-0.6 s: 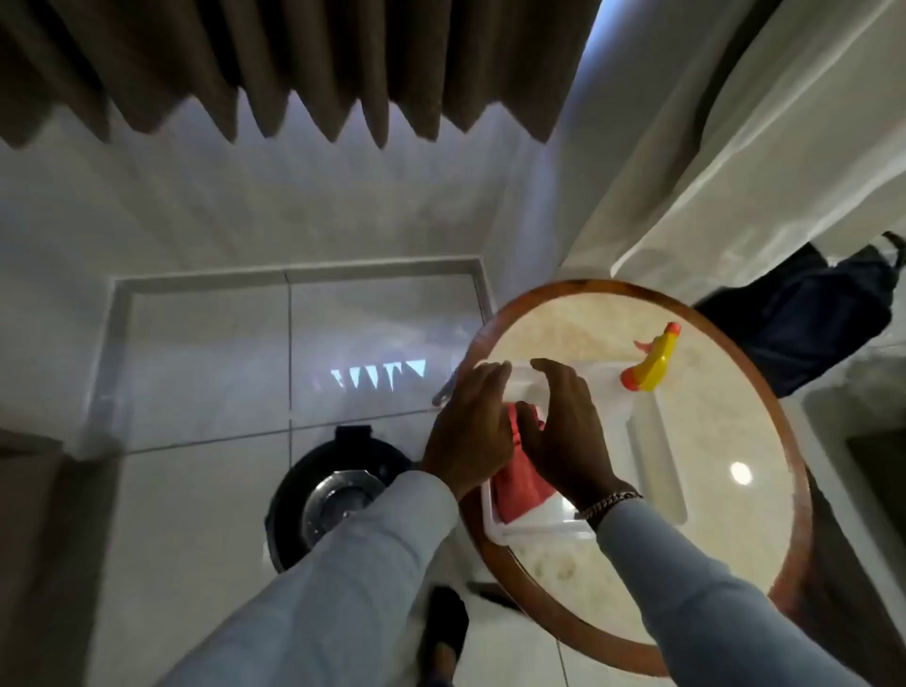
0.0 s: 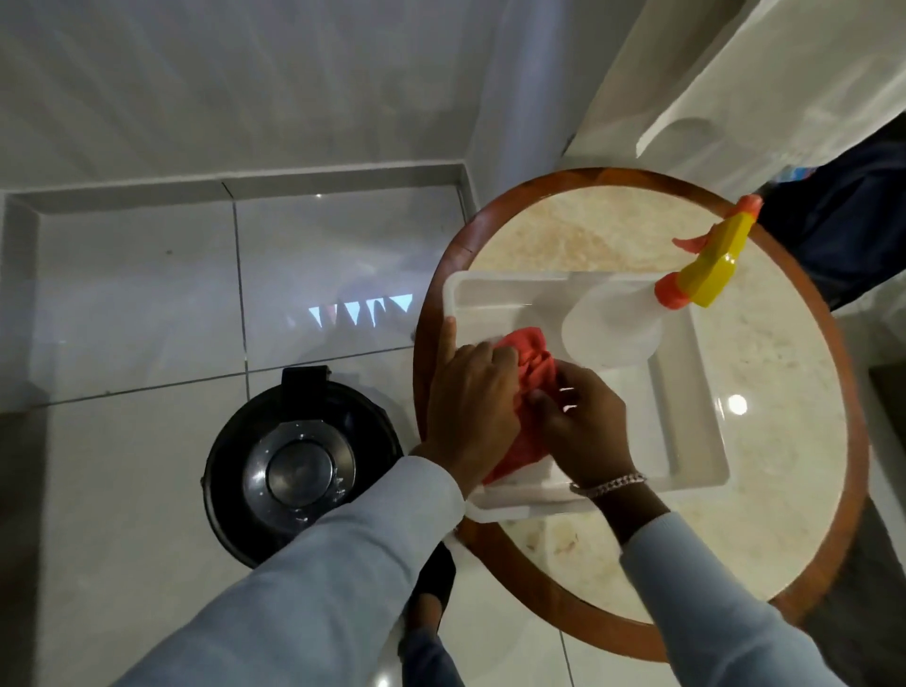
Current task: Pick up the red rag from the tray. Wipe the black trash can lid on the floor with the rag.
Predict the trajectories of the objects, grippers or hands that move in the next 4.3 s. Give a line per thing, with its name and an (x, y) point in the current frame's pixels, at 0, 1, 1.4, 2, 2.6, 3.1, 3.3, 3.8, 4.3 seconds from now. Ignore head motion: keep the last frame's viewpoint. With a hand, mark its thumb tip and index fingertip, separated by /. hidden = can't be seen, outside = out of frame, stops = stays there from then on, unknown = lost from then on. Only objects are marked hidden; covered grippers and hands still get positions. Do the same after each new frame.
red rag: (521, 401) (327, 479) (321, 468) (308, 441) (261, 466) (272, 487) (267, 485) (273, 496) (274, 499)
left hand: (517, 382)/(511, 373) (246, 523)/(198, 427) (253, 543)/(252, 429) (252, 541)/(249, 428) (250, 542)/(252, 428) (250, 540)/(248, 427) (249, 540)/(249, 427) (250, 541)/(251, 428) (238, 552)/(256, 431)
right hand: (537, 397)/(537, 372) (352, 451)/(359, 438) (314, 479)/(332, 438) (294, 447)/(314, 415) (247, 492)/(254, 459) (253, 505)/(262, 459) (241, 509)/(248, 466) (252, 527)/(250, 494) (254, 528)/(247, 499)

